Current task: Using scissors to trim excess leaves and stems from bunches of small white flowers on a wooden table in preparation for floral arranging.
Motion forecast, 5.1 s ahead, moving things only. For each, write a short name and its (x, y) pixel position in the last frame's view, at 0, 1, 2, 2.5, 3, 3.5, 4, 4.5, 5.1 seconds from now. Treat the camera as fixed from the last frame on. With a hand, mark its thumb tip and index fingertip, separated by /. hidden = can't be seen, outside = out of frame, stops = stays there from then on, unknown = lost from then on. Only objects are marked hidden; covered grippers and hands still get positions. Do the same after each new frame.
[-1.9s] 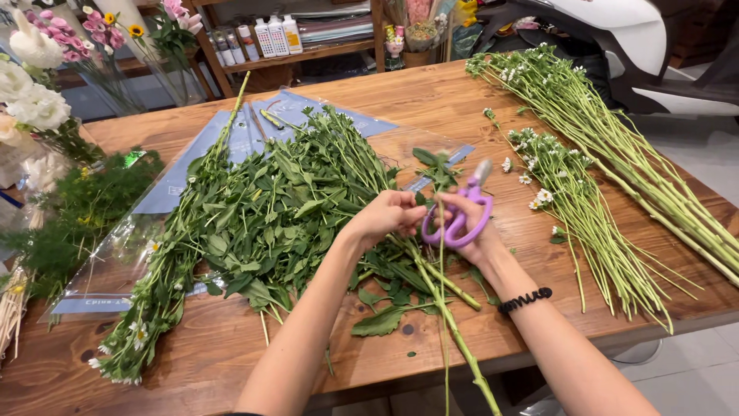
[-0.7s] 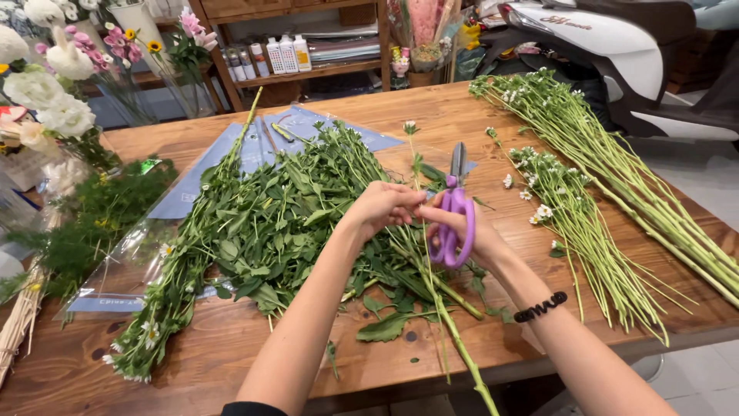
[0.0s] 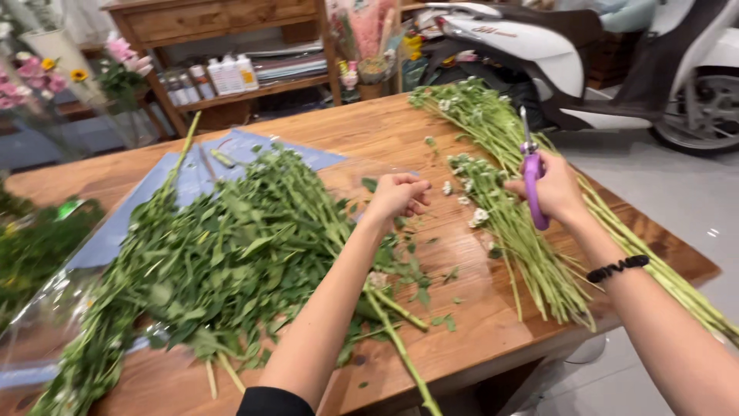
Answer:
purple-handled scissors: (532, 171) (378, 256) (403, 257) (420, 209) (429, 202) (406, 203) (478, 177) (403, 191) (408, 208)
thick leafy branching flower stalk: (360, 281) (349, 269) stops
thin white flower sprig: hidden hidden (317, 181) (372, 212) (376, 241) (375, 217) (399, 204) (372, 216) (363, 245)
left hand: (430, 182)/(429, 183) (357, 239)/(344, 243) (348, 223)/(346, 226) (343, 262)/(343, 261) (310, 285)/(309, 279) (384, 214)/(382, 236) (308, 242)/(298, 264) (382, 228)/(386, 235) (373, 207)/(373, 203)
right hand: (504, 190)/(519, 174) (362, 291)/(384, 266) (416, 270)/(399, 247) (391, 200)/(397, 206) (400, 202)/(419, 197) (378, 209)/(393, 202) (454, 178)/(471, 172) (368, 190)/(387, 184) (374, 216)/(390, 203)

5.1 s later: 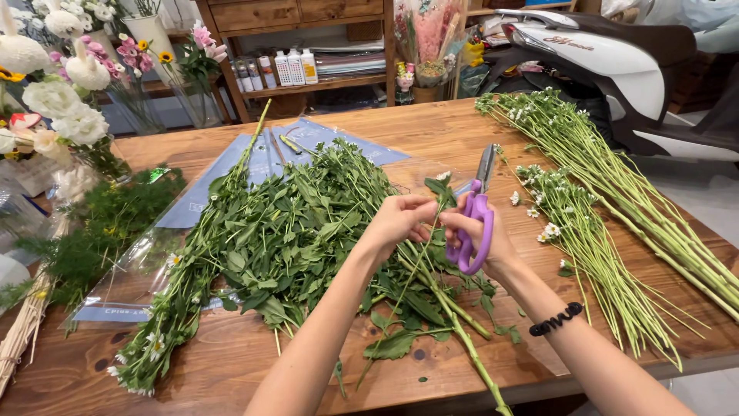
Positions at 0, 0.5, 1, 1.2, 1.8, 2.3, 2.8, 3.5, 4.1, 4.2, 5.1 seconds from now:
purple-handled scissors: (476, 213) (489, 202) (500, 202) (493, 198) (499, 196) (504, 196) (542, 213) (603, 230) (426, 270) (426, 270) (468, 261)
thin white flower sprig: (425, 243) (430, 237) (446, 222) (449, 214) (444, 226) (448, 226) (514, 225) hidden hidden hidden hidden
left hand: (441, 207)/(439, 204) (445, 216)/(442, 210) (441, 208)/(424, 210) (453, 201)/(457, 192) (451, 208)/(451, 220) (448, 240)/(441, 246) (516, 172)/(511, 179) (497, 199)/(498, 194) (383, 232)/(384, 230) (381, 231)/(381, 229) (414, 228)/(407, 225)
right hand: (440, 216)/(458, 206) (455, 194)/(474, 191) (466, 190)/(486, 187) (459, 189)/(478, 187) (462, 188)/(481, 183) (474, 182)/(492, 181) (504, 220)/(524, 211) (607, 238)/(614, 229) (414, 293)/(429, 273) (425, 284)/(431, 274) (472, 282)/(467, 262)

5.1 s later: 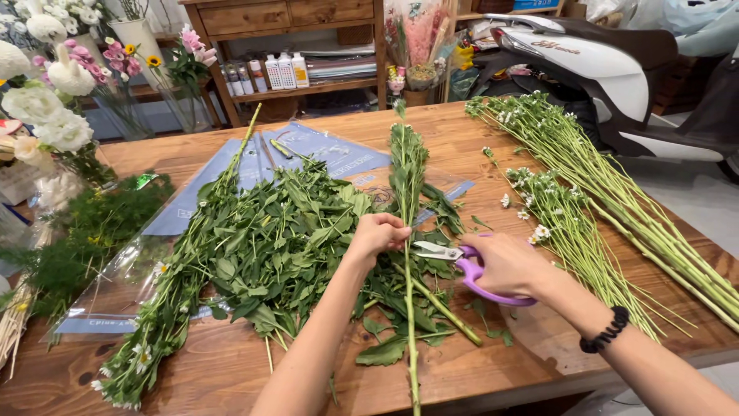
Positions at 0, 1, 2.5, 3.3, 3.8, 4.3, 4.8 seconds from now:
purple-handled scissors: (469, 262) (479, 202) (477, 194) (495, 188) (499, 179) (503, 182) (470, 205)
thin white flower sprig: hidden (412, 204) (435, 200) (433, 202) (441, 186) (437, 194) (437, 206)
left hand: (413, 230)/(406, 227) (346, 274)/(344, 265) (458, 187)/(454, 189) (392, 204)/(391, 205) (432, 193)/(428, 215) (408, 204)/(399, 223) (433, 207)/(435, 231)
right hand: (473, 283)/(468, 264) (453, 183)/(469, 190) (442, 200)/(456, 162) (463, 180)/(480, 164) (465, 172)/(483, 154) (473, 171)/(495, 160) (442, 203)/(460, 189)

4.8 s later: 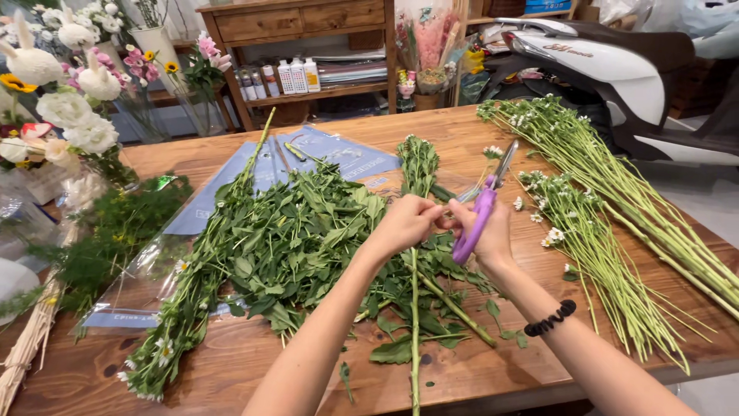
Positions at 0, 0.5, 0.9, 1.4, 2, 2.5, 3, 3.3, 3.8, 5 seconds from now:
purple-handled scissors: (482, 208) (522, 185) (480, 198) (549, 189) (493, 201) (500, 199) (548, 199) (631, 207) (549, 231) (456, 252)
thick leafy branching flower stalk: (415, 257) (415, 257) (415, 257) (415, 257) (415, 257) (415, 257) (415, 257) (415, 257) (424, 229) (433, 234)
thin white flower sprig: (448, 208) (448, 212) (450, 206) (461, 214) (451, 222) (457, 227) (491, 226) (565, 250) hidden hidden
left hand: (445, 210)/(446, 233) (393, 233)/(390, 244) (453, 210)/(447, 224) (381, 251)/(372, 267) (451, 238)/(444, 237) (429, 218)/(421, 211) (500, 209)/(494, 212) (572, 220)/(562, 223) (423, 202)/(410, 200) (414, 195)/(406, 210)
right hand: (453, 205)/(471, 192) (489, 180)/(499, 177) (450, 197)/(469, 171) (522, 185)/(545, 174) (465, 198)/(483, 179) (470, 191)/(487, 176) (516, 188)/(525, 185) (592, 200)/(603, 197) (522, 236)/(529, 230) (452, 266)/(452, 253)

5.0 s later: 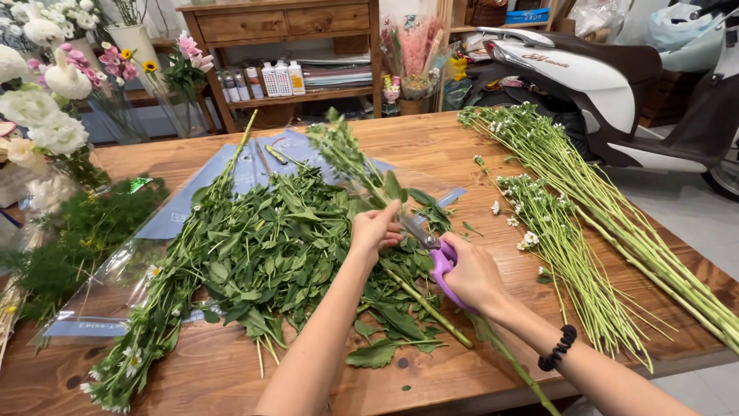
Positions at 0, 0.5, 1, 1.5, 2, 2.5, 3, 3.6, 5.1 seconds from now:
purple-handled scissors: (441, 258) (464, 262) (466, 258) (484, 210) (452, 203) (410, 235) (400, 247) (404, 237) (453, 219)
thick leafy branching flower stalk: (418, 240) (417, 261) (410, 261) (421, 282) stops
thin white flower sprig: hidden hidden hidden (429, 225) (417, 219) (334, 104) (361, 186) (356, 180) (406, 246)
left hand: (399, 200)/(392, 215) (397, 221)/(393, 225) (405, 232)/(398, 231) (371, 276)/(376, 270) (421, 215)/(416, 224) (344, 110)/(345, 120) (365, 179)/(363, 188) (360, 171)/(359, 180) (413, 247)/(416, 249)
right hand: (437, 271)/(437, 258) (474, 277)/(458, 256) (467, 271)/(465, 265) (459, 193)/(473, 195) (417, 195)/(432, 189) (398, 199)/(383, 232) (398, 208)/(371, 258) (391, 197)/(380, 242) (420, 217)/(439, 211)

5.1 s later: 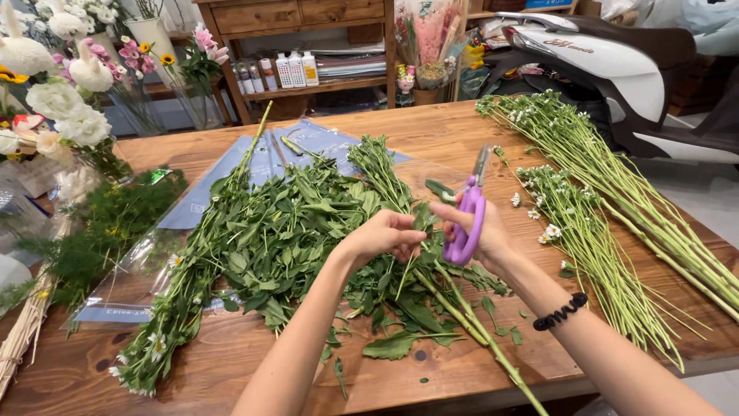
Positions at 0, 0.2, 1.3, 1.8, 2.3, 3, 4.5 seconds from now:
purple-handled scissors: (469, 210) (467, 209) (489, 201) (505, 193) (495, 200) (459, 221) (471, 206)
thin white flower sprig: (420, 237) (421, 234) (438, 213) (448, 204) (443, 208) (426, 213) (439, 204)
left hand: (427, 238)/(430, 240) (434, 232)/(433, 239) (415, 230)/(409, 226) (408, 219)/(405, 231) (421, 215)/(412, 235) (381, 215)/(387, 231) (283, 174)/(302, 176)
right hand: (435, 208)/(455, 202) (432, 216)/(451, 205) (456, 202)/(481, 194) (472, 189)/(497, 174) (463, 198)/(488, 187) (423, 229)/(437, 203) (440, 191)/(463, 188)

